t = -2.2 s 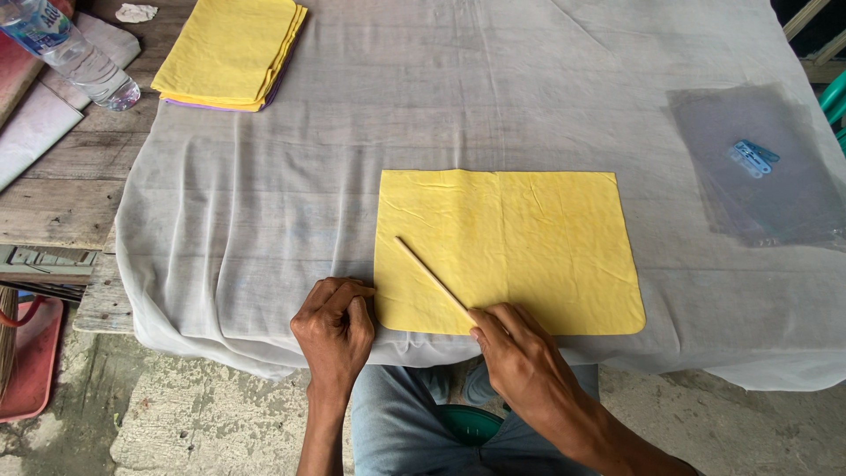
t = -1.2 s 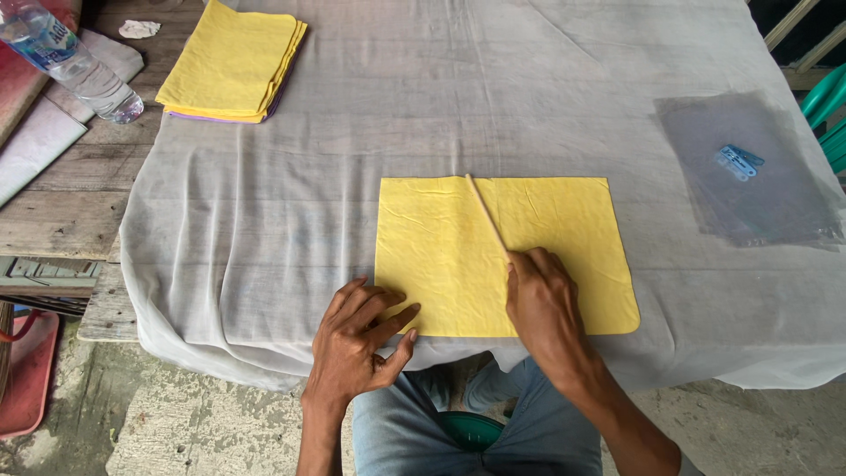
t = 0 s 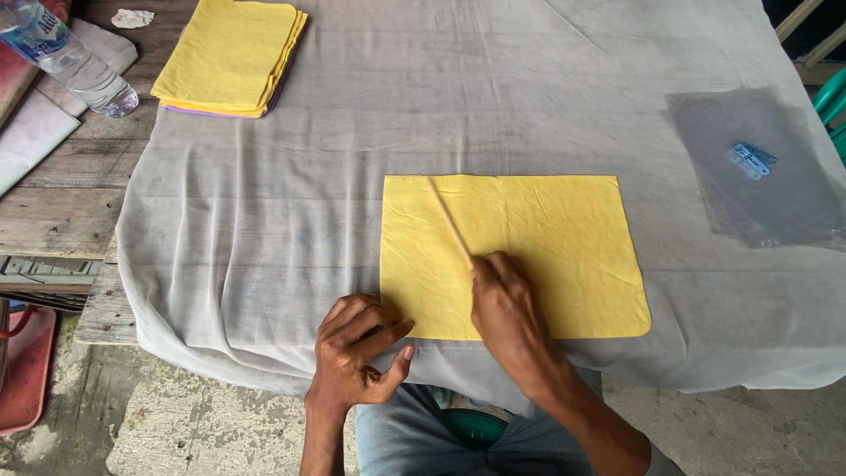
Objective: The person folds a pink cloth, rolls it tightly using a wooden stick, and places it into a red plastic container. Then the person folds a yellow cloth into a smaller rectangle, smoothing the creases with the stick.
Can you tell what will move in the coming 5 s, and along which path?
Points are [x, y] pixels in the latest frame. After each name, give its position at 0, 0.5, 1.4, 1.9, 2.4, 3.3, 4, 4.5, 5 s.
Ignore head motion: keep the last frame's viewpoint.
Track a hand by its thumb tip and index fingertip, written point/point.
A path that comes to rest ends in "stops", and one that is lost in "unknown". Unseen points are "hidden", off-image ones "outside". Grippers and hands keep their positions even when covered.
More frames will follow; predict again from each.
yellow cloth: [513, 255] [513, 255] [513, 255] [513, 255] [513, 255] [513, 255] [503, 259] [504, 258] [489, 260]
wooden stick: [452, 223] [387, 298] [431, 280] [578, 247] [619, 229] [688, 227] [671, 246] stops
left hand: [410, 341]/[411, 333] [400, 339]/[398, 331] [399, 316]/[409, 315] [394, 319]/[406, 316] [396, 322]/[407, 317] [433, 320]/[439, 304] [638, 331]/[640, 336] [642, 343]/[646, 314] [601, 319]/[612, 314]
right hand: [480, 279]/[471, 260] [462, 342]/[427, 319] [470, 345]/[449, 319] [583, 311]/[578, 292] [614, 291]/[609, 271] [676, 283]/[668, 274] [618, 186]/[611, 179] [624, 171]/[621, 164] [566, 154]/[562, 151]

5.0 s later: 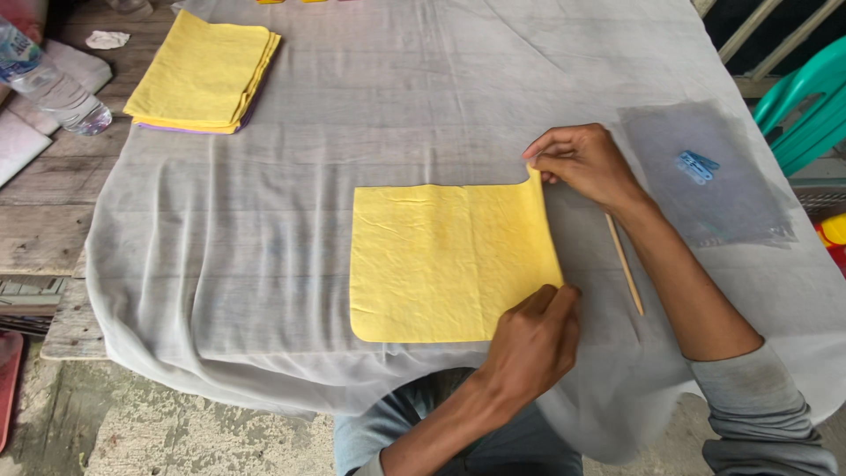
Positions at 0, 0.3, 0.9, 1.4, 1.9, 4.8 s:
yellow cloth: [456, 262] [432, 262] [412, 263] [414, 259] [414, 259] [483, 245]
wooden stick: [623, 259] [623, 259] [623, 259] [623, 259] [623, 259] [632, 234]
left hand: [562, 314]/[571, 308] [445, 327]/[467, 310] [359, 321]/[372, 307] [431, 341]/[451, 310] [450, 334]/[467, 343] [171, 297]/[117, 275]
right hand: [527, 163]/[523, 159] [427, 169]/[427, 169] [387, 174]/[375, 157] [452, 180]/[449, 183] [456, 181]/[455, 187] [639, 282]/[648, 289]

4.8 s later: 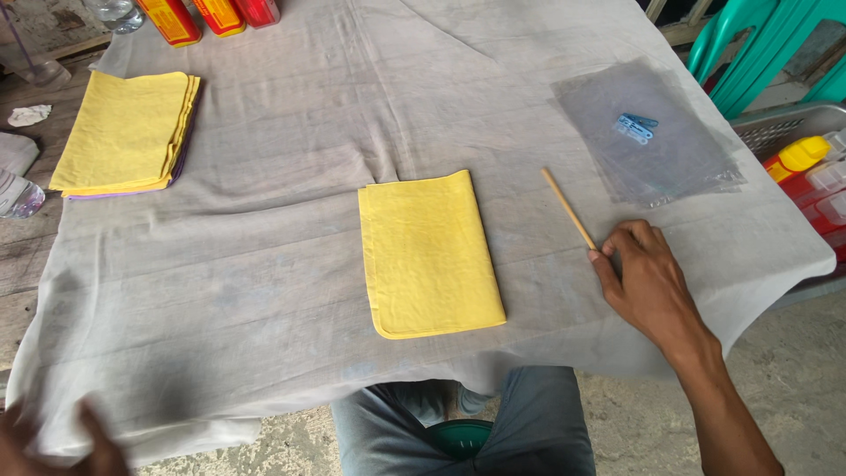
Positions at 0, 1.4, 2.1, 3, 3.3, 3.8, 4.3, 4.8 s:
wooden stick: [572, 214] [461, 268] [464, 205] [459, 169] [459, 169] [471, 165] [446, 189] [455, 273]
left hand: [119, 377]/[53, 369] [476, 324]/[498, 300] [508, 340]/[524, 317] [269, 213]/[266, 213] [250, 215]/[244, 202] [297, 300]/[291, 244] [480, 371]/[491, 298] [511, 362]/[542, 332]
right hand: [597, 256]/[607, 261] [525, 265]/[528, 267] [515, 189]/[526, 200] [507, 179]/[517, 182] [507, 179]/[518, 181] [522, 174]/[530, 176] [508, 196]/[516, 199] [522, 268]/[536, 272]

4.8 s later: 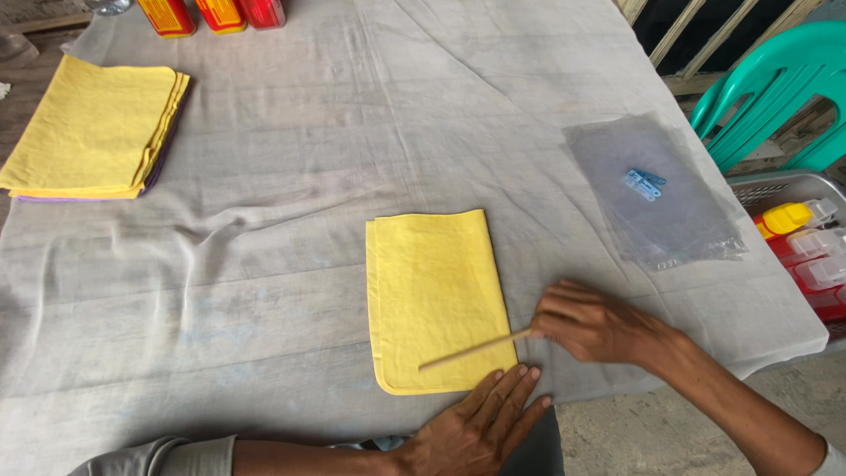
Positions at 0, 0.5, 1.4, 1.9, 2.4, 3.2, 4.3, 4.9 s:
wooden stick: [477, 348] [471, 218] [466, 236] [471, 215] [470, 231] [442, 260] [457, 294] [491, 392]
left hand: [514, 429]/[549, 398] [530, 435]/[556, 397] [504, 386]/[502, 357] [470, 359]/[494, 307] [471, 384]/[488, 309] [470, 399]/[501, 354] [404, 265]/[427, 235] [402, 267]/[422, 232]
right hand: [531, 325]/[545, 330] [522, 224]/[528, 228] [517, 235]/[527, 239] [522, 224]/[529, 229] [521, 230]/[525, 233] [491, 247]/[498, 251] [515, 294]/[517, 304] [572, 375]/[550, 381]

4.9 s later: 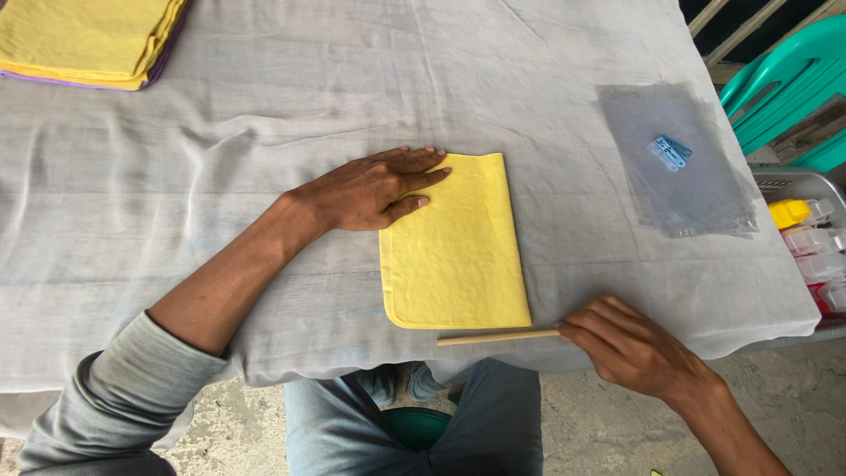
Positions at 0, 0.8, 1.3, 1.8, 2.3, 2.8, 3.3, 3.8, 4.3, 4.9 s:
wooden stick: [500, 337] [477, 304] [478, 256] [478, 310] [494, 306] [490, 239] [490, 311] [494, 298] [504, 245] [503, 222]
left hand: [424, 203]/[448, 170] [391, 181]/[441, 155] [378, 182]/[402, 168] [386, 191]/[410, 185] [387, 198]/[409, 191] [391, 201]/[414, 197] [393, 209]/[403, 208] [399, 204]/[407, 208] [399, 191]/[404, 197] [409, 207]/[415, 198]
right hand: [583, 327]/[562, 330] [553, 306]/[528, 307] [546, 262]/[534, 269] [560, 301]/[534, 304] [559, 303]/[548, 298] [549, 256]/[540, 260] [558, 311]/[545, 304] [565, 294]/[553, 294] [568, 254]/[558, 249] [557, 225]/[553, 230]

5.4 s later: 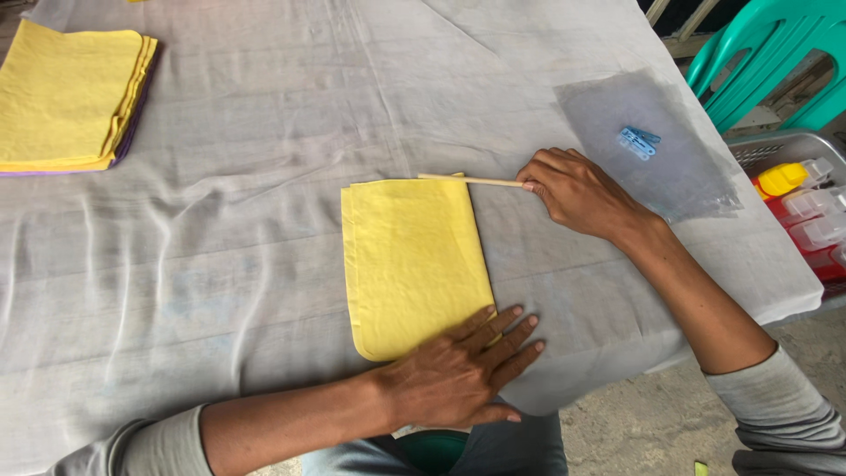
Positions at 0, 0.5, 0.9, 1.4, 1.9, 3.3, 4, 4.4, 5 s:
wooden stick: [473, 180] [491, 254] [468, 191] [446, 325] [454, 227] [404, 212] [419, 314] [435, 309] [461, 172]
left hand: [519, 421]/[542, 346] [502, 379]/[551, 358] stops
right hand: [525, 184]/[522, 189] [534, 223]/[527, 226] [518, 180]/[513, 186] [516, 294]/[498, 302] [510, 215]/[505, 221] [464, 196]/[450, 201] [474, 272]/[469, 281] [494, 270]/[481, 279] [513, 183]/[506, 186]

